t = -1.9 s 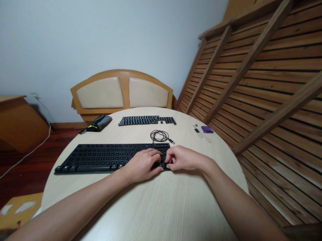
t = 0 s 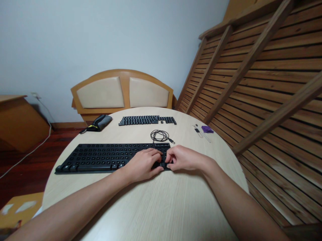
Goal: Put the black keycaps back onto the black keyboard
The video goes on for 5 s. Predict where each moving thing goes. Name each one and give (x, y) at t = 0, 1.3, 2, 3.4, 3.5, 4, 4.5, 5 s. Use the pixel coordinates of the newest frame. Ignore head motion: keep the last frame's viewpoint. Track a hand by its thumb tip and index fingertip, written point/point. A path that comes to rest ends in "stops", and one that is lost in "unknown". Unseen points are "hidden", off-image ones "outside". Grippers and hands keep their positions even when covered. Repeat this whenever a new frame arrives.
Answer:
right hand: (172, 168)/(168, 167) (172, 168)/(168, 167) (172, 167)/(168, 166) (178, 143)/(177, 142) (177, 143)/(176, 142) (175, 141)/(175, 143) (174, 141)/(174, 143) (174, 134)/(174, 132)

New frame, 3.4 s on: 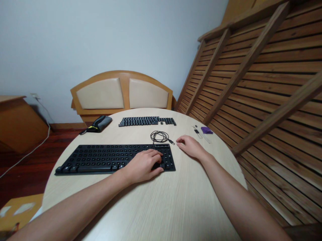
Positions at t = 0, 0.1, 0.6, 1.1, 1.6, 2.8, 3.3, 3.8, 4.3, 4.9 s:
black keycap: (175, 124) (175, 124) (175, 124) (175, 124) (175, 124) (176, 126) (177, 137) (177, 139) (179, 140) (178, 143)
right hand: (178, 144)/(177, 143) (177, 143)/(176, 143) (175, 142)/(175, 143) (173, 142)/(174, 144) (174, 135)/(174, 133) (174, 132)/(175, 130) (176, 144)/(176, 142) (179, 142)/(173, 135) (178, 143)/(175, 138) (177, 146)/(177, 144)

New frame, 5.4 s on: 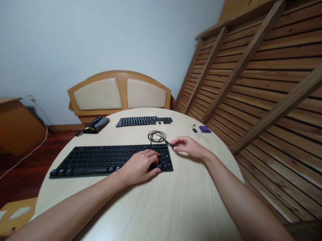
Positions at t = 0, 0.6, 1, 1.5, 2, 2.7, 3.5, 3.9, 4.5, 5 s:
black keycap: (173, 145) (174, 149) (173, 154) (170, 161) (169, 162) (168, 163) stops
right hand: (173, 150)/(172, 146) (176, 150)/(180, 148) (177, 158)/(174, 152) (173, 165)/(170, 160) (171, 168)/(168, 161) (172, 168)/(166, 167) (171, 168)/(166, 167) (171, 168)/(166, 168) (172, 169)/(165, 165) (168, 168)/(165, 166)

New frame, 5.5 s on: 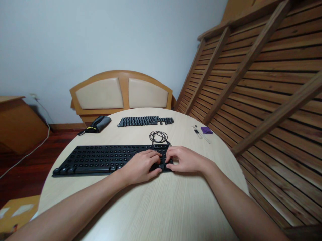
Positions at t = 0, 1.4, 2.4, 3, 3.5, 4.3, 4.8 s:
black keyboard: (116, 159) (143, 159) (158, 151) (159, 148) stops
wide black keycap: (120, 125) (120, 125) (120, 125) (120, 125) (119, 125) (116, 133) (127, 139)
left hand: (161, 170)/(159, 167) (157, 173)/(162, 161) (152, 166)/(154, 150) (148, 150)/(148, 143) (121, 129)/(120, 124) (115, 133)/(113, 135) (126, 140)/(128, 139)
right hand: (169, 166)/(167, 165) (183, 148)/(190, 156) (177, 138)/(177, 136) stops

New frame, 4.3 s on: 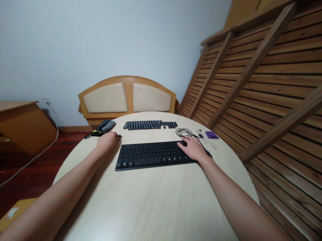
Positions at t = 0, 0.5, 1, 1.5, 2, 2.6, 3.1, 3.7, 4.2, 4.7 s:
wide black keycap: (120, 137) (130, 143) (123, 153) (123, 156) (123, 158) (123, 159) stops
left hand: (119, 137)/(117, 139) (129, 144)/(132, 143) (125, 154)/(125, 156) (122, 158)/(123, 159) (122, 160)/(124, 161) (122, 162)/(124, 161) (124, 159)/(120, 164) (126, 155)/(128, 144) (125, 158)/(130, 147) (127, 158)/(123, 159)
right hand: (178, 143)/(182, 138) (179, 142)/(182, 139) (158, 165)/(155, 150) stops

